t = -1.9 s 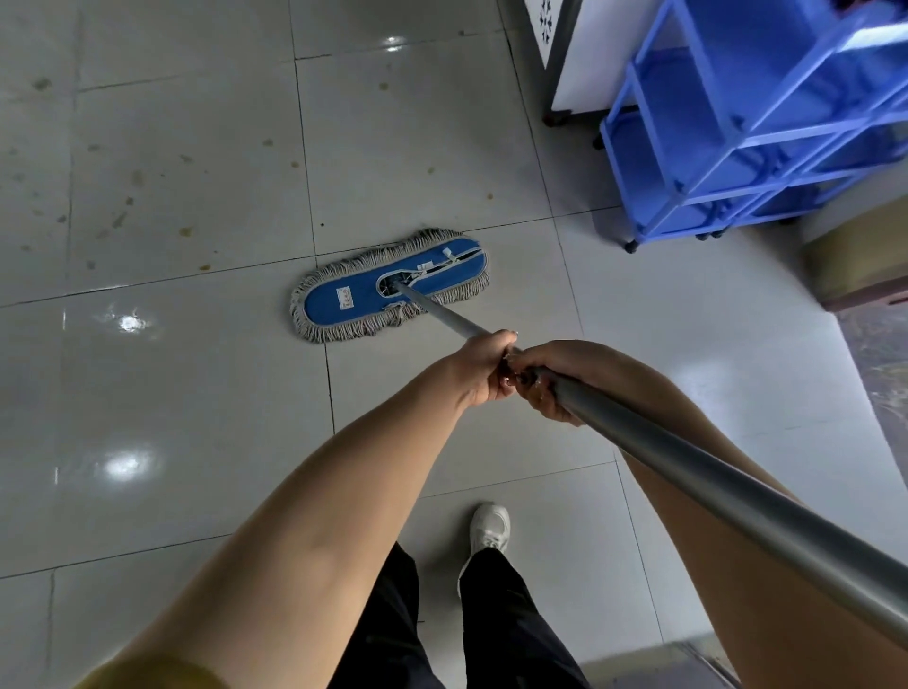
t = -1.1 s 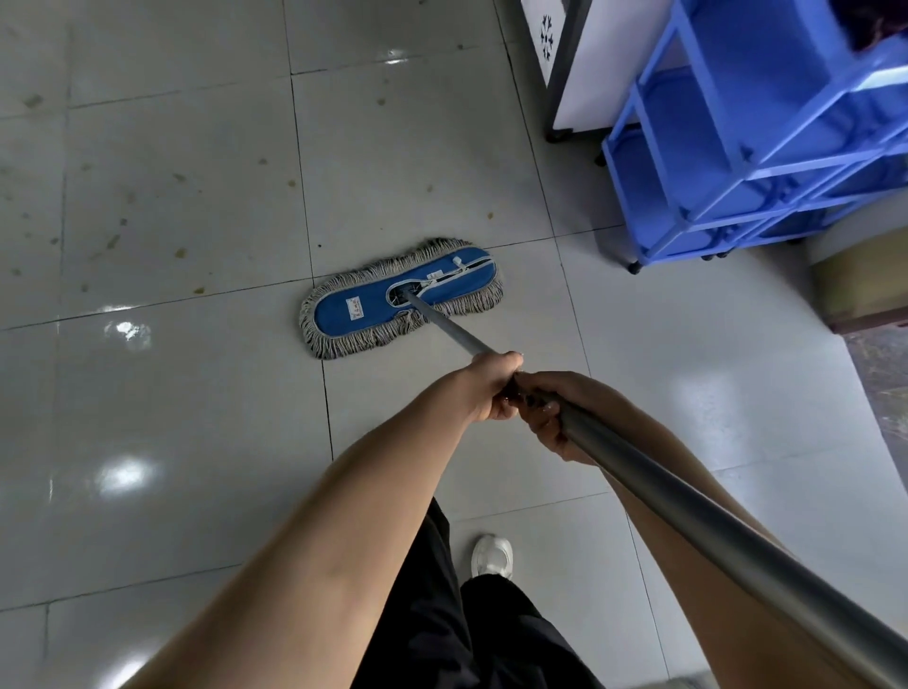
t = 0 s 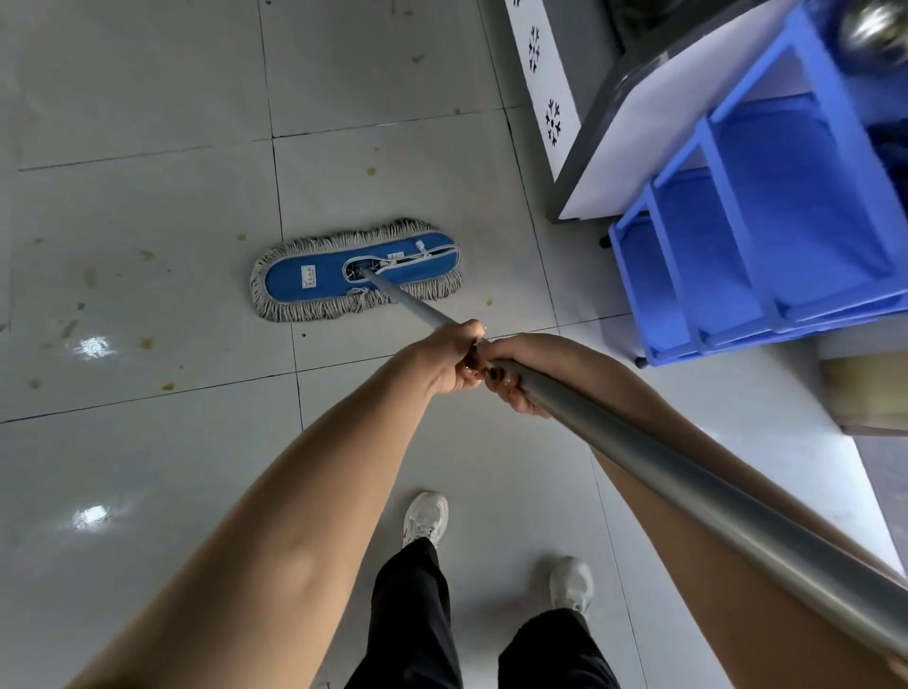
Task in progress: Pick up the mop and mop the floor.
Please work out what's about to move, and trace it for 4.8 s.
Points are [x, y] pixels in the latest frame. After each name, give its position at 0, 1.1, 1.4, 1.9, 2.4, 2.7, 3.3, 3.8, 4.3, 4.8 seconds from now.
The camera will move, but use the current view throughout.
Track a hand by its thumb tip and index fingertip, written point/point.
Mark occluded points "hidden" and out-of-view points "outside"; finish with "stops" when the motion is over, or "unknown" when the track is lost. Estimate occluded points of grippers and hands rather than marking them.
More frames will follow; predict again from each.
blue flat mop with gray handle: [370, 276] [660, 399] [626, 367] [494, 247] [379, 112] [369, 40] outside outside outside outside
left hand: [479, 338]/[477, 345] [750, 454]/[770, 464] [728, 427]/[746, 440] [602, 319]/[608, 326] [497, 196]/[496, 199] [490, 121]/[488, 121] outside outside outside [539, 18]/[533, 9]
right hand: [472, 349]/[485, 375] [803, 481]/[863, 515] [780, 449]/[837, 496] [622, 321]/[651, 347] [487, 162]/[504, 171] [477, 72]/[496, 76] outside outside outside outside

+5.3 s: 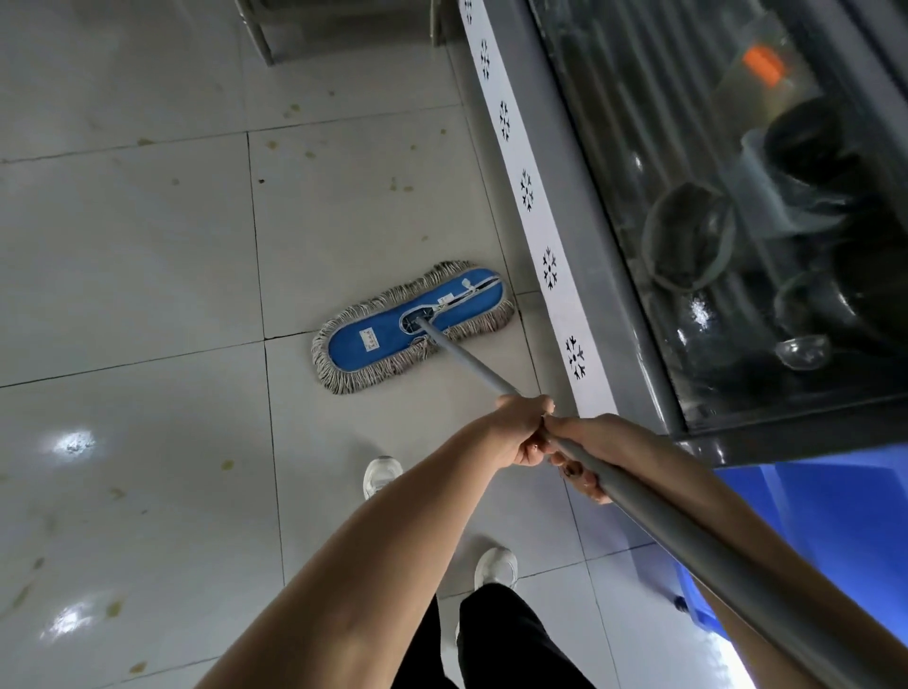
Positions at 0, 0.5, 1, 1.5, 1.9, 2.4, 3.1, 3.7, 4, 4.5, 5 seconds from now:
blue flat mop with gray handle: [421, 322] [330, 177] [313, 88] outside outside outside outside outside outside outside outside
left hand: [546, 419]/[542, 419] [448, 251]/[443, 269] [423, 162]/[419, 170] [430, 41]/[429, 54] outside outside outside [411, 11]/[407, 11] [392, 6]/[393, 11] outside outside
right hand: [540, 415]/[561, 463] [421, 241]/[425, 264] [397, 133]/[398, 145] outside outside outside outside outside outside outside outside

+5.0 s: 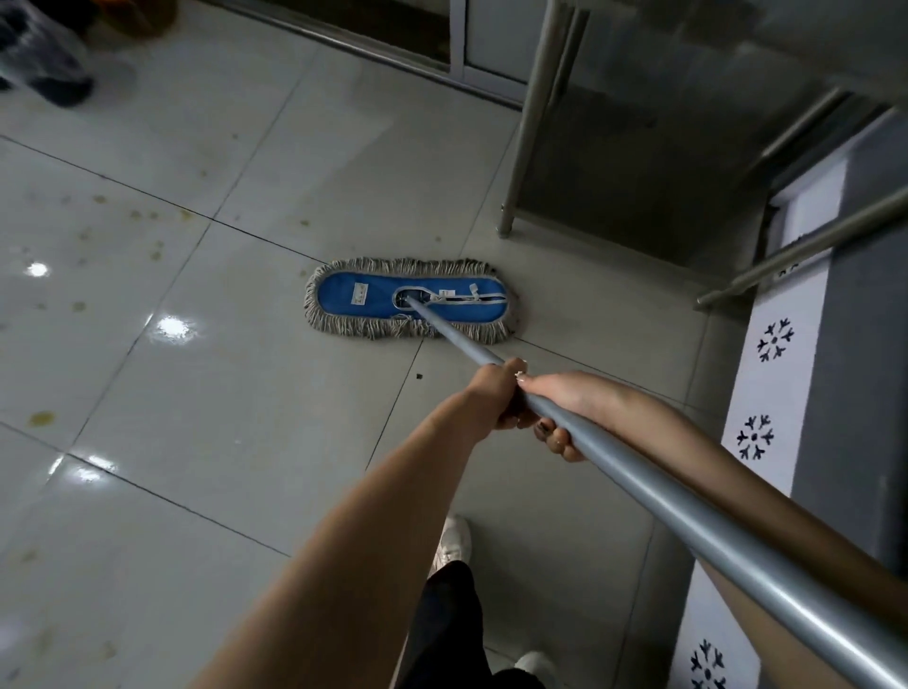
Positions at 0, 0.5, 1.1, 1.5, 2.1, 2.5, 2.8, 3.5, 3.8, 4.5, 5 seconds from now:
blue flat mop with gray handle: [413, 301] [382, 194] [334, 86] [239, 20] outside outside outside outside outside outside outside
left hand: [521, 366]/[524, 392] [492, 249]/[498, 267] [444, 123]/[455, 133] [360, 59]/[364, 65] outside outside outside outside outside outside outside
right hand: [512, 372]/[533, 422] [482, 237]/[505, 266] [432, 101]/[457, 119] [335, 28]/[359, 34] outside outside outside outside outside outside outside

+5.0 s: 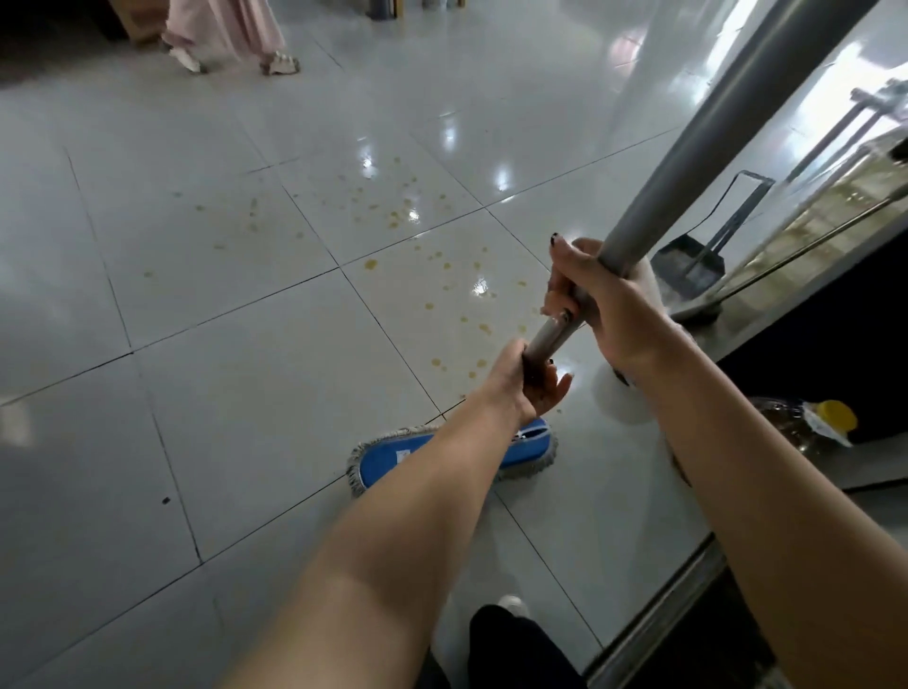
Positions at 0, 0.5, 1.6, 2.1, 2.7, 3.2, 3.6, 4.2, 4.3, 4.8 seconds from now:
blue flat mop with gray handle: [453, 457] [511, 470] [492, 475] [583, 539] [621, 554] [591, 513] [494, 444] [372, 356] [364, 346] [341, 271]
left hand: [535, 348]/[550, 360] [563, 402]/[571, 409] [613, 515]/[612, 519] [681, 563]/[690, 574] [712, 593]/[724, 605] [685, 555]/[694, 564] [582, 476]/[590, 482] [464, 381]/[467, 391] [453, 376]/[454, 382] [423, 296]/[425, 298]
right hand: [547, 245]/[563, 286] [601, 374]/[598, 383] [649, 559]/[670, 565] [738, 612]/[778, 631] [752, 636]/[800, 676] [725, 584]/[774, 618] [596, 489]/[620, 513] [449, 385]/[463, 402] [438, 374]/[452, 389] [411, 287]/[422, 297]

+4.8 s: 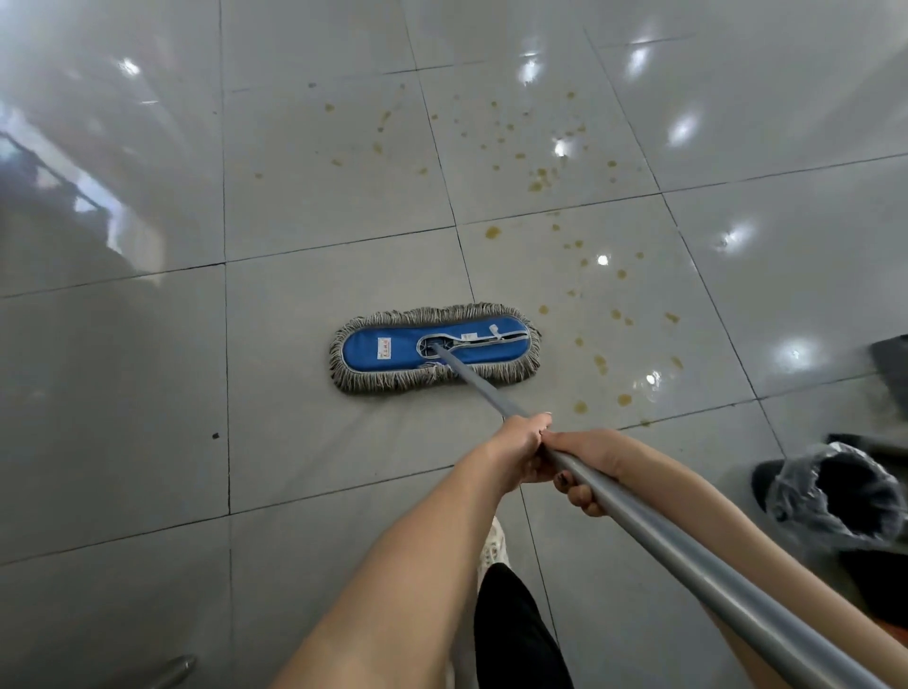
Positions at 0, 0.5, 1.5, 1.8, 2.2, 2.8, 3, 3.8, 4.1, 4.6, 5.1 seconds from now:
blue flat mop with gray handle: [440, 349] [424, 222] [291, 38] outside outside outside outside outside outside outside outside
left hand: [550, 417]/[552, 432] [519, 281]/[520, 284] [379, 96]/[374, 93] [354, 49]/[352, 46] outside outside outside [299, 21]/[290, 12] [322, 54]/[311, 46] [299, 26]/[289, 19] outside
right hand: [538, 428]/[551, 473] [507, 277]/[517, 295] [352, 65]/[354, 68] [328, 20]/[329, 18] outside outside outside outside [288, 28]/[279, 29] outside/[261, 0] outside

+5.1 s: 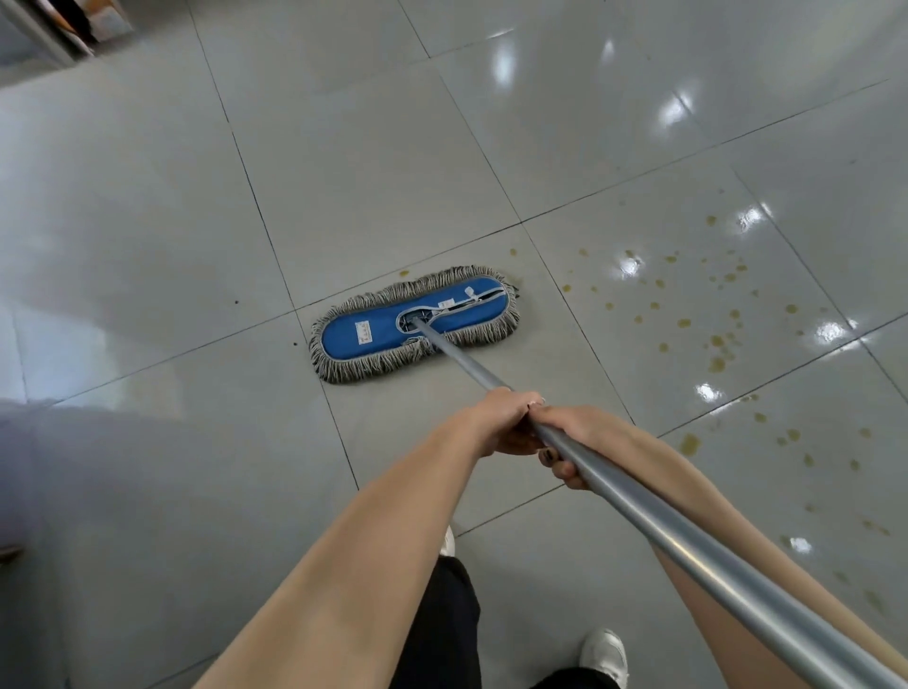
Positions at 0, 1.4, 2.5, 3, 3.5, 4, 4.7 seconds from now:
blue flat mop with gray handle: [418, 324] [265, 90] outside outside outside outside outside
left hand: [542, 407]/[541, 417] [392, 86]/[395, 93] outside/[370, 7] [462, 1]/outside outside outside outside
right hand: [526, 406]/[536, 450] [365, 36]/[346, 28] outside outside outside outside outside

